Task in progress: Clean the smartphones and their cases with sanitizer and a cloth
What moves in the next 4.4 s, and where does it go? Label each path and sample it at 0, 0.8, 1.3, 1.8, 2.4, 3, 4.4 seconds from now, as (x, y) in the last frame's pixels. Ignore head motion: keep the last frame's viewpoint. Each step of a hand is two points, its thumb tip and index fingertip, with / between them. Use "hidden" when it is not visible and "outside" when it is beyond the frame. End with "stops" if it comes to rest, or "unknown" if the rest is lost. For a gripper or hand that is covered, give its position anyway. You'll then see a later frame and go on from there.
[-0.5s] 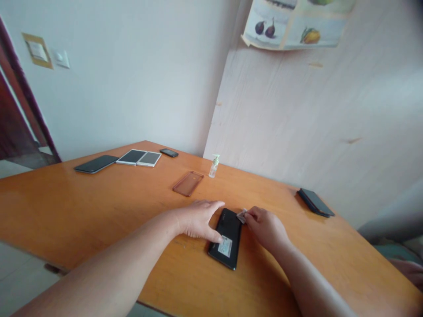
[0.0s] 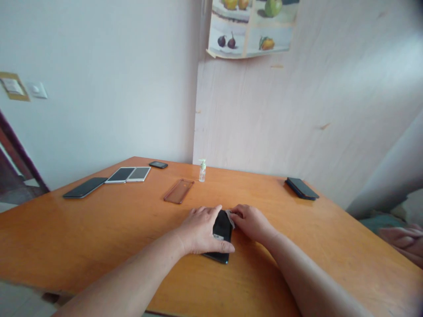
black smartphone with white label: (220, 234) (219, 219) (224, 212) (228, 211) (227, 205) (227, 211) (222, 217)
small white cleaning cloth: (231, 217) (236, 209) (232, 205) (232, 202) (242, 202) (223, 207) (242, 201)
left hand: (232, 250)/(223, 207) (216, 230)/(215, 210) (216, 222)/(218, 199) (218, 222)/(221, 199) (217, 214)/(219, 190) (218, 217)/(222, 190) (220, 229)/(215, 202)
right hand: (233, 215)/(231, 217) (239, 205)/(238, 210) (232, 207)/(229, 207) (232, 199)/(233, 205) (242, 196)/(238, 202) (227, 206)/(227, 203) (244, 194)/(240, 201)

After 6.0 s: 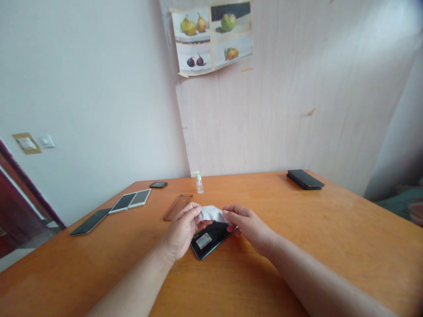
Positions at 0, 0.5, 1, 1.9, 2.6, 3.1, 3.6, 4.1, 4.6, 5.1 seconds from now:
small white cleaning cloth: (211, 213) (219, 217) (216, 224) (219, 225) (199, 232) (204, 229) (218, 222) (222, 222) (224, 223) (229, 224)
left hand: (203, 207)/(201, 215) (211, 218)/(206, 216) (219, 222)/(216, 223) (207, 265)/(204, 236) (211, 251)/(201, 233) (211, 251)/(201, 232) (212, 257)/(201, 232) stops
right hand: (224, 214)/(222, 216) (226, 214)/(229, 214) (219, 220)/(220, 220) (225, 229)/(219, 229) (204, 245)/(200, 235) (209, 240)/(207, 229) (221, 236)/(219, 223) (225, 238)/(222, 227) (227, 237)/(223, 229) (232, 237)/(228, 227)

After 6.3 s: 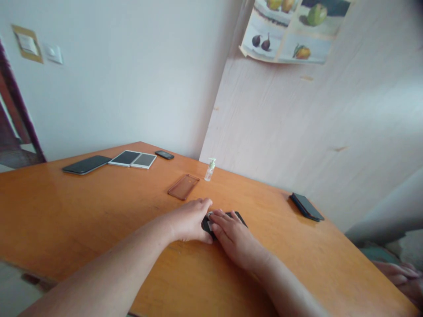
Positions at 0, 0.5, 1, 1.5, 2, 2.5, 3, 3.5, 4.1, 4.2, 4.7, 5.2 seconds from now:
small white cleaning cloth: (210, 216) (225, 213) (235, 216) (236, 217) (238, 220) (237, 228) (234, 222) (226, 217) (208, 224) (214, 233) stops
left hand: (211, 242)/(212, 212) (211, 244)/(212, 213) (211, 243)/(211, 217) (209, 245)/(210, 223) (207, 241)/(211, 224) (206, 240)/(210, 224) (210, 241)/(210, 224) (210, 241)/(210, 223) (208, 242)/(210, 218) (209, 246)/(211, 218) (209, 242)/(211, 222) (209, 241)/(212, 222)
right hand: (215, 226)/(207, 218) (227, 225)/(221, 216) (237, 227)/(232, 218) (239, 227)/(233, 219) (241, 232)/(234, 223) (240, 241)/(231, 232) (237, 234)/(230, 224) (229, 230)/(220, 221) (214, 245)/(200, 231) (224, 249)/(208, 238) (220, 254)/(206, 240) (222, 256)/(208, 242)

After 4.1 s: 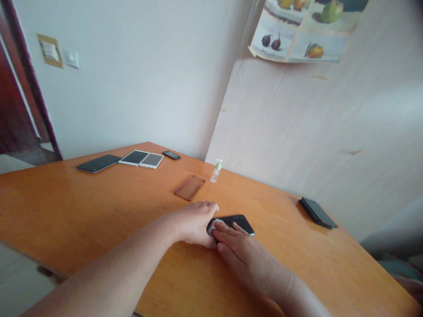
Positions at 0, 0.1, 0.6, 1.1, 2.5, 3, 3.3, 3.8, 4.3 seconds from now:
small white cleaning cloth: (215, 226) (220, 236) (217, 234) (219, 235) (242, 214) (245, 219) (221, 233) (223, 235) (225, 234)
left hand: (214, 244)/(216, 220) (215, 248)/(217, 220) (215, 245)/(217, 224) (215, 243)/(218, 224) (216, 247)/(222, 209) (216, 246)/(222, 212) (215, 243)/(221, 215) (215, 242)/(218, 227) (214, 242)/(218, 227)
right hand: (221, 248)/(206, 233) (231, 252)/(214, 241) (227, 258)/(212, 243) (228, 260)/(214, 245) (242, 224)/(238, 215) (247, 231)/(242, 221) (229, 260)/(215, 245) (232, 263)/(217, 252) (234, 257)/(221, 246)

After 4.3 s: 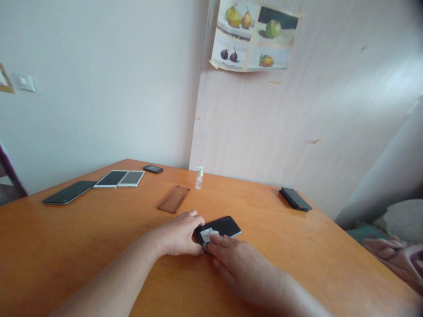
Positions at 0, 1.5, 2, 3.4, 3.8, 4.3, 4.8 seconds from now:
black smartphone with white label: (218, 231) (214, 234) (214, 233) (214, 232) (217, 230) (217, 231) (221, 222)
small white cleaning cloth: (210, 240) (224, 221) (223, 220) (216, 237) (237, 223) (239, 225) (243, 215)
left hand: (201, 249)/(204, 234) (203, 252)/(207, 217) (203, 252)/(207, 217) (204, 250)/(206, 229) (207, 247)/(203, 226) (207, 252)/(201, 231) (206, 230)/(210, 218)
right hand: (219, 259)/(207, 252) (225, 232)/(220, 224) (227, 232)/(221, 221) (222, 245)/(220, 249) (237, 226)/(237, 226) (237, 222)/(236, 222) (243, 206)/(241, 211)

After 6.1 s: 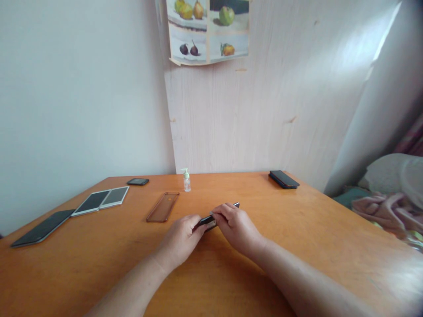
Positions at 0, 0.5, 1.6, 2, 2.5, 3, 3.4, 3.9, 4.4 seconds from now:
black smartphone with white label: (213, 219) (214, 218) (215, 218) (215, 219) (214, 218) (211, 212) (211, 200) (211, 210) (206, 213)
left hand: (208, 225)/(203, 235) (208, 226)/(206, 233) (208, 226)/(202, 235) (209, 226)/(202, 234) (207, 226)/(200, 234) (201, 217)/(199, 224) (199, 212)/(200, 215) (208, 221)/(208, 222) (205, 220)/(202, 227)
right hand: (217, 215)/(213, 217) (213, 221)/(206, 222) (231, 202)/(226, 206) (226, 204)/(222, 208) (231, 197)/(230, 200) (232, 202)/(231, 207) (234, 194)/(231, 199) (230, 199)/(228, 203) (226, 202)/(222, 203)

